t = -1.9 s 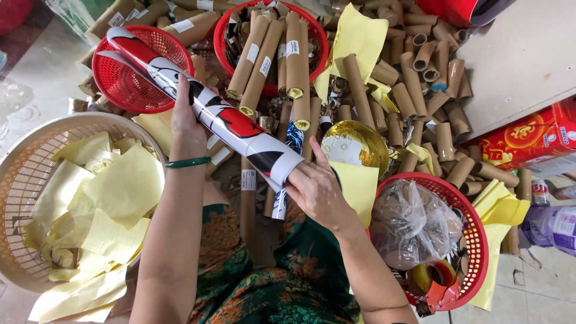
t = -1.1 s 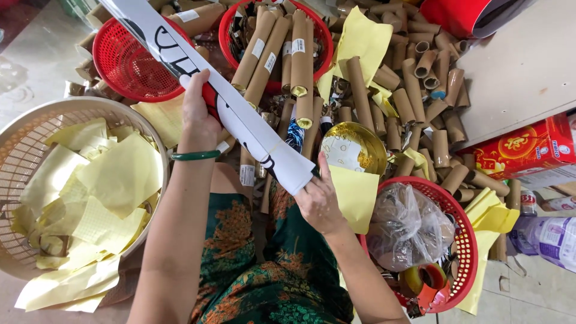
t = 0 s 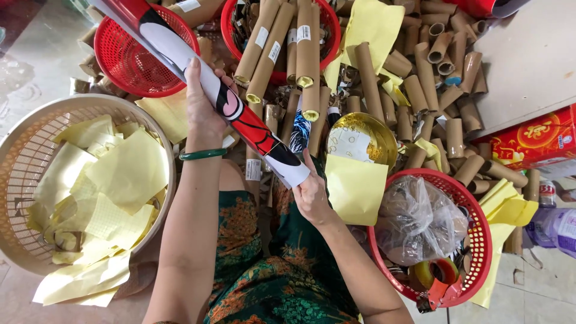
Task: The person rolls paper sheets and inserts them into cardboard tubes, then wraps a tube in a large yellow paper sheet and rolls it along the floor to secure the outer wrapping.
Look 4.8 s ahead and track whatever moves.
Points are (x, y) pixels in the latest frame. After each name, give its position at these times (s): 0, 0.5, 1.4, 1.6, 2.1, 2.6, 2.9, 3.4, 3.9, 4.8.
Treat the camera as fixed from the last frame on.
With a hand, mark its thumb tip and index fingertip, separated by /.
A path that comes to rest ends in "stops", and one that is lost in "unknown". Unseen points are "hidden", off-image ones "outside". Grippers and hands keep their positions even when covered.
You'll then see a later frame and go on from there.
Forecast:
red, white and black cartoon print roll: (212, 90) (234, 106) (234, 109) (279, 126) (344, 174) (356, 144) (343, 141) (95, 172) (251, 198) (249, 228)
long yellow wrapping sheet: (356, 189) (356, 189) (356, 189) (356, 189) (356, 189) (379, 175) (378, 160) (240, 174) (244, 199) (256, 191)
left hand: (189, 59)/(208, 67) (225, 69)/(231, 77) (224, 76)/(233, 88) (283, 96)/(290, 105) (357, 172)/(354, 179) (374, 147)/(376, 136) (362, 145)/(364, 135) (86, 140)/(82, 139) (255, 213)/(255, 179) (258, 244)/(275, 206)
right hand: (294, 176)/(283, 163) (285, 183)/(283, 172) (365, 156)/(366, 155) (381, 152)/(389, 139) (363, 199)/(373, 188) (397, 181)/(389, 169) (396, 170)/(401, 137) (326, 157)/(326, 151) (347, 193)/(342, 184) (385, 172)/(386, 168)

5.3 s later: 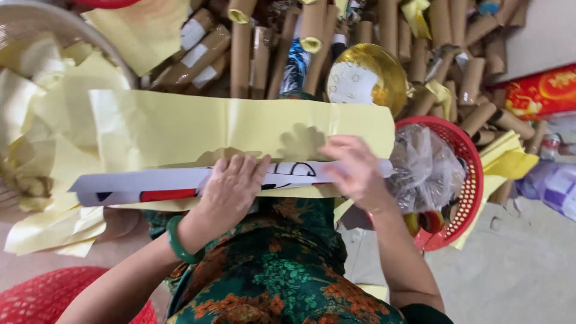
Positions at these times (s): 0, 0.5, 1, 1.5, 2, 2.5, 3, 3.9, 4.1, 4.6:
red, white and black cartoon print roll: (234, 178) (249, 179) (267, 180) (238, 179) (228, 179) (208, 195) (203, 196) (231, 174) (219, 176) (226, 174)
long yellow wrapping sheet: (239, 140) (241, 142) (252, 151) (230, 142) (220, 148) (200, 164) (195, 163) (215, 144) (211, 145) (218, 145)
small white paper slip: hidden hidden hidden hidden hidden (371, 84) (357, 88) (367, 106) (383, 94) (282, 145)
left hand: (245, 181)/(264, 153) (259, 186)/(269, 152) (273, 190)/(278, 158) (242, 182)/(261, 152) (231, 198)/(235, 164) (189, 204)/(181, 184) (190, 208)/(179, 185) (246, 186)/(242, 154) (248, 186)/(245, 152) (262, 184)/(255, 150)
right hand: (324, 167)/(325, 149) (301, 189)/(301, 186) (311, 193)/(310, 191) (299, 184)/(300, 180) (316, 180)/(319, 169) (365, 96)/(364, 93) (358, 101)/(362, 102) (382, 103)/(386, 99) (396, 95)/(397, 95) (298, 137)/(300, 135)

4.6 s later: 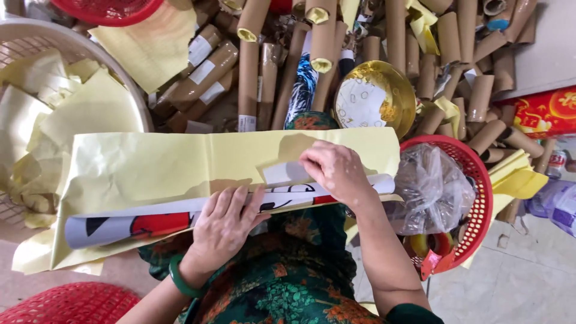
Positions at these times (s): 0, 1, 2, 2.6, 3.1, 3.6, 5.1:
red, white and black cartoon print roll: (229, 207) (225, 180) hidden hidden hidden hidden hidden
long yellow wrapping sheet: (220, 176) (239, 181) (263, 180) (249, 172) (214, 50) (371, 163) (346, 141)
left hand: (266, 215)/(260, 183) (177, 205)/(185, 177) (186, 214)/(185, 176) (279, 233)/(265, 220) (268, 90)/(269, 79) (293, 229)/(307, 207) (273, 192)/(274, 150)
right hand: (302, 165)/(304, 162) (305, 206)/(296, 173) (322, 197)/(333, 174) (304, 189)/(304, 160) (269, 114)/(282, 92) (516, 63)/outside outside

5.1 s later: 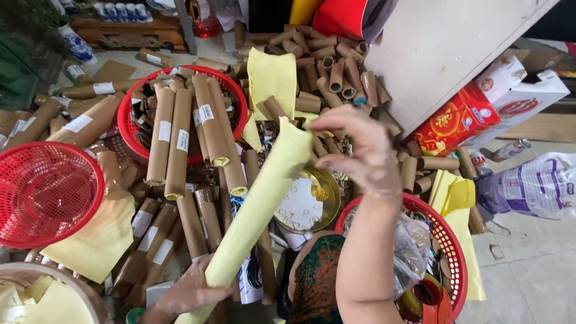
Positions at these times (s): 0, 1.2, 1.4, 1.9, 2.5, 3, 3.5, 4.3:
long yellow wrapping sheet: (248, 225) (256, 205) (267, 200) (112, 196) (93, 225) (73, 203) (47, 202) (37, 212)
left hand: (230, 297)/(223, 257) (245, 267)/(248, 247) (257, 277)/(256, 239) (71, 165)/(85, 161) (25, 185)/(50, 184) (38, 185)/(54, 186) (32, 186)/(54, 183) (60, 188)/(43, 188)
right hand: (324, 160)/(319, 130) (292, 148)/(273, 94) (316, 130)/(287, 84) (189, 222)/(172, 191) (168, 253)/(139, 213) (218, 201)/(193, 178) (228, 161)/(227, 159) (221, 185)/(213, 184)

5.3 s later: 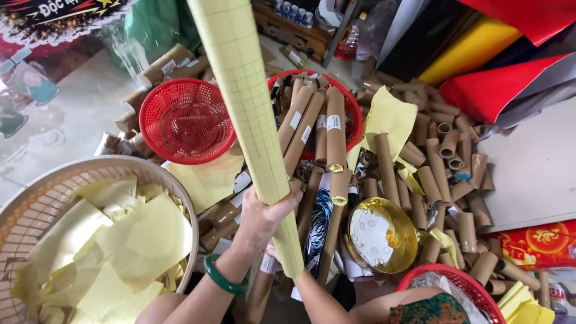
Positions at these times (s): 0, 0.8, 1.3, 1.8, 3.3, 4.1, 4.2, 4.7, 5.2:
long yellow wrapping sheet: (256, 140) (299, 183) (322, 163) (315, 180) (315, 257) (296, 282) (298, 281) (292, 284) (294, 194)
long cardboard tube with barcode label: (265, 274) (303, 247) (297, 258) (290, 269) (317, 308) (313, 302) (313, 301) (310, 298) (301, 241)
left hand: (297, 199)/(295, 193) (287, 118)/(304, 118) (305, 80)/(321, 88) (333, 98)/(345, 110) (317, 309)/(317, 251) (301, 319)/(301, 293) (299, 319)/(306, 294) (297, 320)/(296, 302) (304, 216)/(306, 209)
right hand: (267, 230)/(271, 209) (292, 260)/(298, 243) (286, 271)/(289, 258) (272, 287)/(279, 255) (323, 318)/(344, 278) outside/(296, 296) outside/(300, 297) outside/(301, 288) (296, 249)/(305, 221)

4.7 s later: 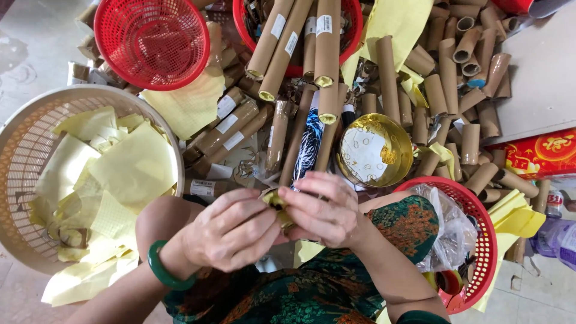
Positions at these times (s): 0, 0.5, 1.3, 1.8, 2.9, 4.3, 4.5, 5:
long yellow wrapping sheet: (277, 205) (280, 116) hidden hidden hidden hidden hidden hidden
long cardboard tube with barcode label: (277, 212) (272, 163) (323, 106) (284, 89) stops
blue, black and white print roll: (309, 142) (309, 142) (309, 142) (309, 142) (297, 149) (322, 174) (324, 173) (308, 157)
white shipping label: hidden hidden hidden hidden hidden hidden (314, 184) (299, 176)
left hand: (283, 237)/(280, 221) (290, 138)/(290, 130) (298, 197)/(287, 176) (295, 142)/(286, 132) (273, 195)/(267, 184) (303, 220)/(286, 192) (299, 218)/(291, 194) (281, 202)/(267, 175)
right hand: (285, 240)/(287, 208) (288, 175)/(296, 146) (311, 126)/(320, 115) (322, 138)/(322, 134) (289, 193)/(294, 193) (310, 175)/(317, 172) (333, 163)/(328, 161) (308, 176)/(308, 175)

